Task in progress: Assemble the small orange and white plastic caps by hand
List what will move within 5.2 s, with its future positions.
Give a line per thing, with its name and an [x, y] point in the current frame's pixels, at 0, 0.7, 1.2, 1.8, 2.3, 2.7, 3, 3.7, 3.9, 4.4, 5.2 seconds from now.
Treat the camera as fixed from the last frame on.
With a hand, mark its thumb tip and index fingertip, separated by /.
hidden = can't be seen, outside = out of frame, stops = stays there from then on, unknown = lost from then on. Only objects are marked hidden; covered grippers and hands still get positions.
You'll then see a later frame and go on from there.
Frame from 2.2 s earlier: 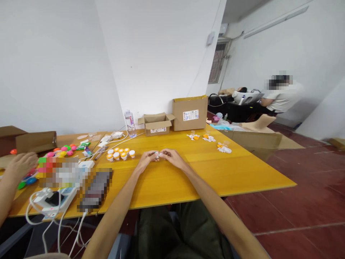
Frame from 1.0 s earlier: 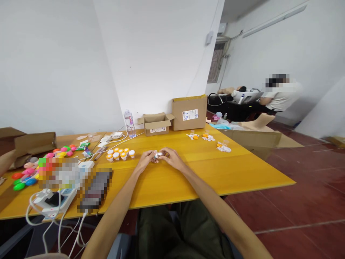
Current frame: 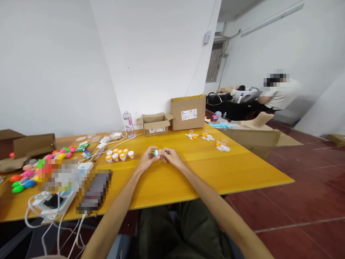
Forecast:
small white cap assembly with teal top: [157, 153] [158, 152] [157, 153] [155, 152] [157, 151] [157, 152] [157, 151] [157, 151] [157, 151] [156, 151] [141, 150]
left hand: [160, 156]/[158, 150] [158, 154]/[156, 148] [157, 151]/[156, 151] [158, 153]/[158, 149] [156, 152]/[156, 150] [156, 151]/[157, 150] [156, 151]/[156, 150] [156, 151]/[156, 149] [158, 152]/[157, 152] [158, 153]/[157, 148] [143, 146]/[141, 142]
right hand: [158, 151]/[160, 156] [159, 151]/[159, 155] [158, 151]/[159, 154] [157, 154]/[157, 154] [158, 152]/[159, 153] [158, 153]/[159, 154] [158, 152]/[159, 153] [159, 152]/[159, 153] [158, 152]/[159, 153] [158, 152]/[159, 153] [143, 154]/[140, 151]

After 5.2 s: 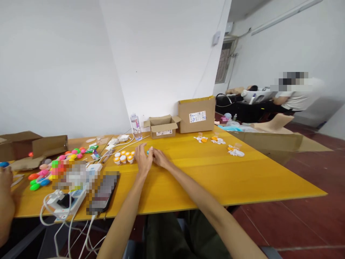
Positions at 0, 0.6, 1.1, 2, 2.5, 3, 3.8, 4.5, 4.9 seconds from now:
small white cap assembly with teal top: [148, 153] [139, 154] [146, 148] [163, 145] stops
bunch of assembled orange and white caps: [124, 157] [128, 158] [139, 154] [156, 146] stops
left hand: [151, 148]/[148, 144] [132, 149]/[129, 151] [143, 148]/[143, 151] [159, 141]/[158, 140] [161, 141]/[158, 138] [163, 145]/[162, 139] [168, 159]/[169, 154] [174, 167]/[171, 151] [173, 167]/[171, 151]
right hand: [150, 156]/[147, 154] [132, 171]/[137, 147] [143, 163]/[143, 146] [158, 156]/[160, 141] [192, 137]/[196, 132] unknown

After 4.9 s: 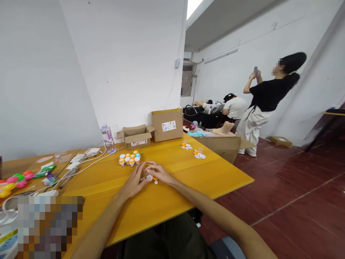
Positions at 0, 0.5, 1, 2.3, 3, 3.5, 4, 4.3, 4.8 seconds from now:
orange plastic cap: hidden [157, 177] [157, 177] [157, 175] [159, 169] [161, 166] stops
white plastic disc with centre hole: [149, 178] [150, 179] [150, 179] [150, 179] [150, 179] [149, 179] [142, 171] [145, 175] [145, 177]
small white plastic plug: [156, 182] [156, 182] [156, 182] [156, 182] [156, 182] [155, 184] [152, 184] [149, 181] [150, 179]
left hand: [147, 179]/[145, 163] [149, 181]/[151, 168] [146, 178]/[150, 173] [140, 180]/[144, 171] [138, 175]/[141, 167] [150, 181]/[151, 179] [142, 172]/[142, 170] [146, 179]/[146, 175] [145, 181]/[146, 176]
right hand: [146, 172]/[143, 174] [169, 154]/[167, 153] [164, 162]/[162, 158] [157, 178]/[154, 174] [161, 174]/[158, 170] [155, 185]/[154, 186] [153, 184]/[153, 186] [149, 182]/[148, 180] [151, 179]/[150, 181]

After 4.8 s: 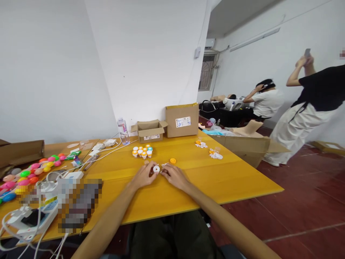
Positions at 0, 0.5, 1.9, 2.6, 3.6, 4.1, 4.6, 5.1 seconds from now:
right hand: [162, 172]/[161, 174] [162, 173]/[160, 174] [159, 175]/[157, 175] [162, 173]/[158, 175] [158, 172]/[156, 174] [158, 172]/[157, 175] [158, 172]/[157, 175] [164, 165]/[163, 168]

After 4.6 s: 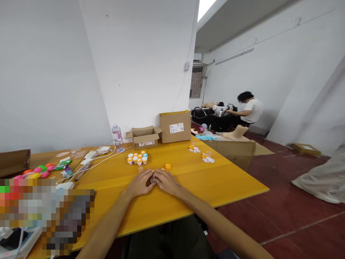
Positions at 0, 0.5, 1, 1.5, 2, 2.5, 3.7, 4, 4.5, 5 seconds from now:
left hand: [153, 183]/[153, 182] [153, 183]/[154, 181] [153, 178]/[154, 181] [153, 178]/[155, 183] [154, 178]/[154, 183] [145, 173]/[149, 173] [145, 176]/[147, 178] [145, 176]/[146, 178] [151, 173]/[150, 175] [154, 173]/[154, 176]
right hand: [154, 179]/[153, 182] [159, 171]/[159, 174] [165, 168]/[164, 171] [154, 183]/[152, 179] [153, 184]/[154, 181] [163, 170]/[161, 172] [161, 174]/[157, 173] [164, 171]/[159, 170] [156, 172]/[154, 174] [153, 175]/[154, 177]

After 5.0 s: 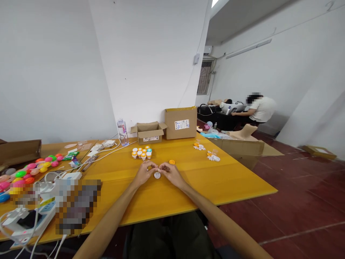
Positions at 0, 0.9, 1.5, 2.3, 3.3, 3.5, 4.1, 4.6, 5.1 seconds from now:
left hand: [158, 168]/[158, 170] [157, 177]/[157, 175] [158, 177]/[157, 175] [159, 177]/[157, 175] [153, 174]/[155, 170] [147, 170]/[149, 171] [146, 171]/[148, 173] [149, 172]/[150, 176] [155, 172]/[156, 175]
right hand: [157, 170]/[158, 171] [159, 173]/[157, 176] [158, 173]/[156, 176] [158, 173]/[155, 176] [160, 171]/[158, 174] [161, 171]/[158, 173] [159, 174]/[157, 172] [158, 176]/[155, 172] [156, 177]/[153, 173]

